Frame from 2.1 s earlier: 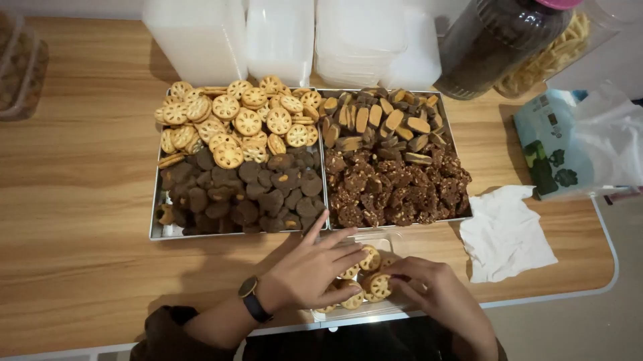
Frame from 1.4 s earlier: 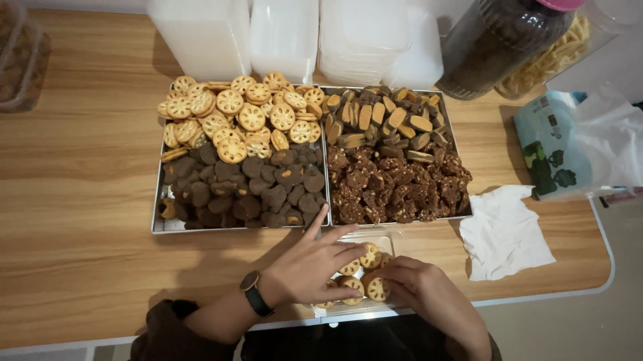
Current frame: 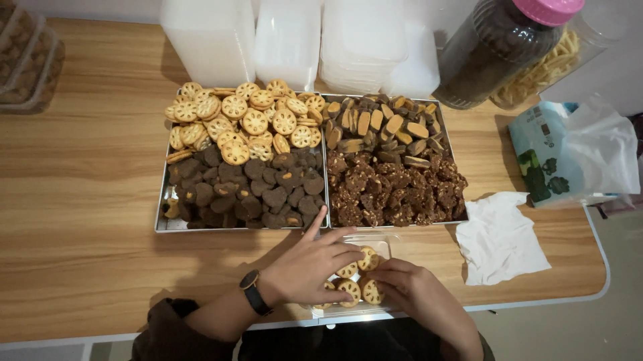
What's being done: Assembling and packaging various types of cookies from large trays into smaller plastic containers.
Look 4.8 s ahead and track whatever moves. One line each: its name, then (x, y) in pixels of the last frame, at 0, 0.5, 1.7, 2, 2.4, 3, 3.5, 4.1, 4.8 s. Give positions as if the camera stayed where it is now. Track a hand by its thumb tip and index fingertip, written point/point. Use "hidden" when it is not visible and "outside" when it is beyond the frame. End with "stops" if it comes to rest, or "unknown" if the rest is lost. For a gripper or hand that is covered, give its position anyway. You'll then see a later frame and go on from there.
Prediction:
round flower-pattern sandwich cookie: (347, 268) (348, 266) (348, 256) (347, 256) (349, 291) (349, 289) (350, 289) (354, 294) (352, 297)
left hand: (355, 301)/(365, 257) (351, 309)/(372, 262) (344, 275)/(347, 242) (344, 275)/(351, 242) (345, 306)/(356, 280) (344, 304)/(356, 278) (346, 304)/(354, 270) (349, 308)/(372, 269) (347, 281)/(349, 274)
right hand: (377, 292)/(362, 280) (377, 288)/(364, 273) (371, 297)/(360, 273) (377, 289)/(363, 276) (383, 285)/(374, 271) (386, 281)/(378, 268) (386, 280)/(377, 266) (380, 291)/(372, 268) (360, 305)/(342, 286)

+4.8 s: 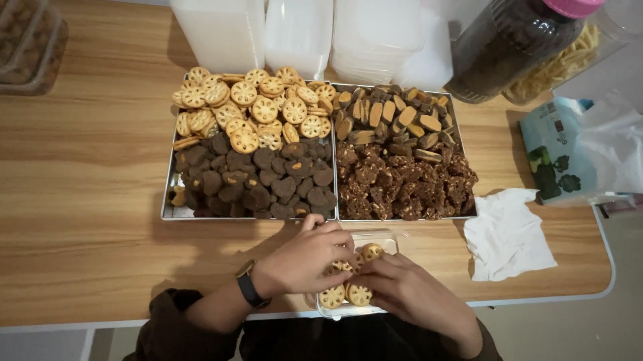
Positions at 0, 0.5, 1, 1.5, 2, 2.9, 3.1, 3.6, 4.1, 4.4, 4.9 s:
round flower-pattern sandwich cookie: (359, 293) (357, 292) (360, 295) (362, 292) (372, 283) (370, 243) (369, 247) (369, 249) (367, 246) (366, 244) (361, 238)
left hand: (354, 276)/(356, 269) (356, 266)/(357, 259) (352, 245)/(352, 245) (354, 249)/(353, 244) (354, 283)/(376, 261) (353, 251)/(359, 225) (360, 262)/(361, 231) (366, 261)/(368, 237) (363, 259)/(371, 233) (357, 255)/(367, 232) (356, 246)/(362, 227)
right hand: (367, 301)/(349, 281) (365, 301)/(349, 278) (368, 305)/(347, 285) (370, 299)/(348, 283) (371, 294)/(368, 264) (377, 266)/(390, 227) (372, 267)/(379, 230) (363, 268)/(375, 232) (361, 263)/(375, 234) (358, 262)/(376, 232) (357, 261)/(369, 229)

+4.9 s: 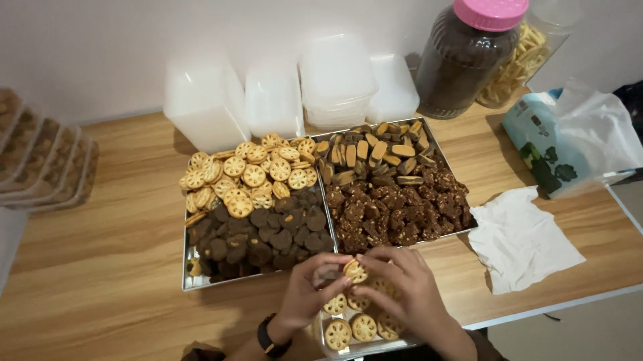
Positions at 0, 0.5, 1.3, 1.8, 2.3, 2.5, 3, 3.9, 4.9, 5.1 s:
round flower-pattern sandwich cookie: (390, 327) (390, 327) (385, 320) (382, 316) (389, 306) (391, 302) (396, 307) hidden (399, 299) (399, 299)
round flower-pattern sandwich cookie: (356, 271) (367, 304) (370, 321) (380, 322) (384, 326) stops
left hand: (351, 279)/(353, 261) (348, 277)/(336, 235) (352, 286)/(358, 279) (352, 285)/(360, 276) (352, 283)/(358, 278) (351, 287)/(362, 282) (349, 306)/(368, 287) (348, 299)/(363, 284) (214, 176)/(209, 150) (217, 181)/(212, 156)
right hand: (357, 294)/(360, 260) (373, 300)/(361, 290) (361, 324)/(351, 317) (385, 311)/(373, 300) (384, 322)/(369, 314) (390, 302)/(379, 293) (394, 306)/(374, 279) (392, 313)/(397, 308) (491, 225)/(499, 210) (488, 225)/(498, 211)

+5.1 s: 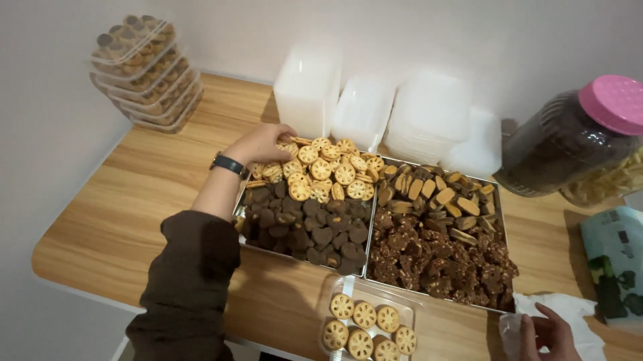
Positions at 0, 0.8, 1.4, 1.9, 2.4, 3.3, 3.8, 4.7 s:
round flower-pattern sandwich cookie: (287, 150) (288, 153) (286, 151) (396, 262) (409, 271) (407, 272) (411, 276) (405, 279)
left hand: (293, 158)/(297, 136) (279, 149)/(296, 143) (284, 152)/(288, 152) (390, 260)/(390, 254) (398, 277)/(403, 260) (400, 283)/(410, 257) (405, 294)/(410, 263) (405, 293)/(413, 265)
right hand: (525, 313)/(541, 304) (522, 315)/(528, 306) (522, 314)/(526, 307) (435, 311)/(439, 278) (418, 277)/(415, 256) (409, 289)/(415, 254) (415, 292)/(414, 262) (408, 295)/(406, 265)

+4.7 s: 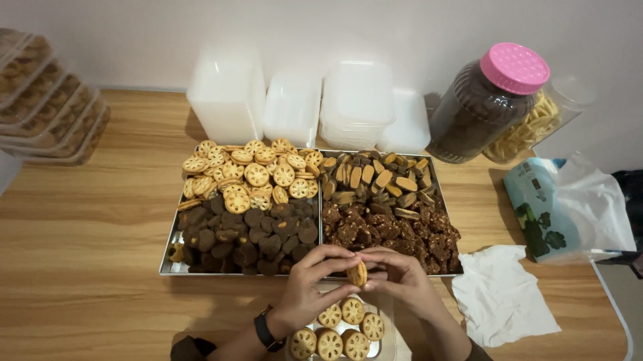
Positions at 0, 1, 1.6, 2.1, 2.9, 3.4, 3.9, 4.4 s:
round flower-pattern sandwich cookie: (357, 273) (356, 274) (365, 291) (373, 318) (370, 316) (367, 313) hidden hidden
left hand: (358, 288)/(360, 257) (358, 290)/(360, 261) (358, 295)/(348, 256) (355, 284)/(360, 267) (350, 282)/(360, 275) (351, 283)/(359, 275) (352, 286)/(360, 274) (343, 329)/(364, 271)
right hand: (364, 287)/(357, 257) (364, 286)/(355, 257) (371, 298)/(362, 277) (371, 318)/(363, 317) (365, 309)/(360, 319) (368, 336)/(354, 312) (365, 317)/(353, 301) (355, 323)/(352, 309)

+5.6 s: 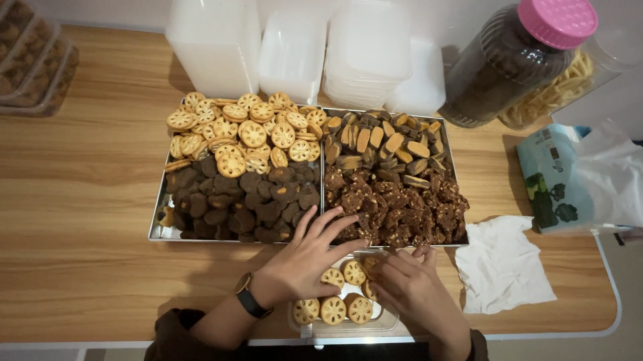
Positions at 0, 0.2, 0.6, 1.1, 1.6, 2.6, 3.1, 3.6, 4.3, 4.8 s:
left hand: (341, 295)/(367, 240) (341, 295)/(367, 241) (343, 293)/(366, 246) (350, 297)/(353, 277) (351, 298)/(353, 285) (348, 294)/(350, 287) (334, 252)/(347, 249) (322, 296)/(355, 238) (331, 294)/(332, 281) (302, 186)/(318, 190)
right hand: (369, 286)/(368, 267) (370, 286)/(365, 267) (369, 283)/(368, 268) (369, 285)/(369, 272) (371, 283)/(370, 273) (377, 283)/(375, 273) (384, 280)/(384, 267) (384, 278)/(386, 270) (386, 276)/(385, 268) (388, 275)/(388, 268)

